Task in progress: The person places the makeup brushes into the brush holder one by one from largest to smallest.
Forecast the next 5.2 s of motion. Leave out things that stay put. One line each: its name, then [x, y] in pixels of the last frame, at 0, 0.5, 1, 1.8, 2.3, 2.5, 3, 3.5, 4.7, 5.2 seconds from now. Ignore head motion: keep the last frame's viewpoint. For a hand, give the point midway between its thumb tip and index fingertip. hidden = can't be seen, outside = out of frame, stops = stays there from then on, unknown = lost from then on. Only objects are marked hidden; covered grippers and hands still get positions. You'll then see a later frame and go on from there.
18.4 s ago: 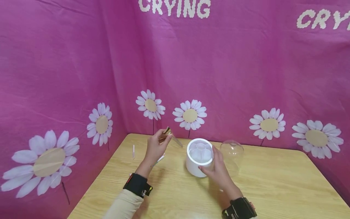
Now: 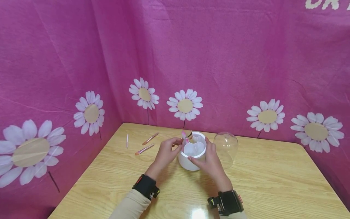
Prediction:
slim rose-gold makeup brush: [144, 150] [144, 150] [144, 150] [144, 150] [144, 150] [144, 150] [144, 150] [144, 150] hidden [156, 148]
left hand: [185, 142] [185, 144] [183, 140] [185, 144] [183, 145] [183, 146] [181, 145] [181, 146] [156, 153] [159, 150]

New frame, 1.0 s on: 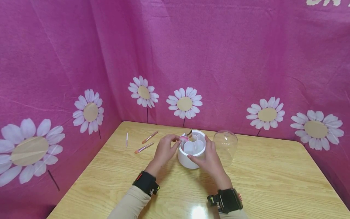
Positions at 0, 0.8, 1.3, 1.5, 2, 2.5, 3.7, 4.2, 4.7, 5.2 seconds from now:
slim rose-gold makeup brush: [144, 148] [144, 148] [144, 148] [144, 148] [144, 148] [144, 148] hidden [156, 147] [175, 134] [184, 141]
left hand: [183, 139] [185, 142] [183, 144] [182, 144] [181, 144] [180, 144] [156, 151] [159, 148] [178, 137] [186, 142]

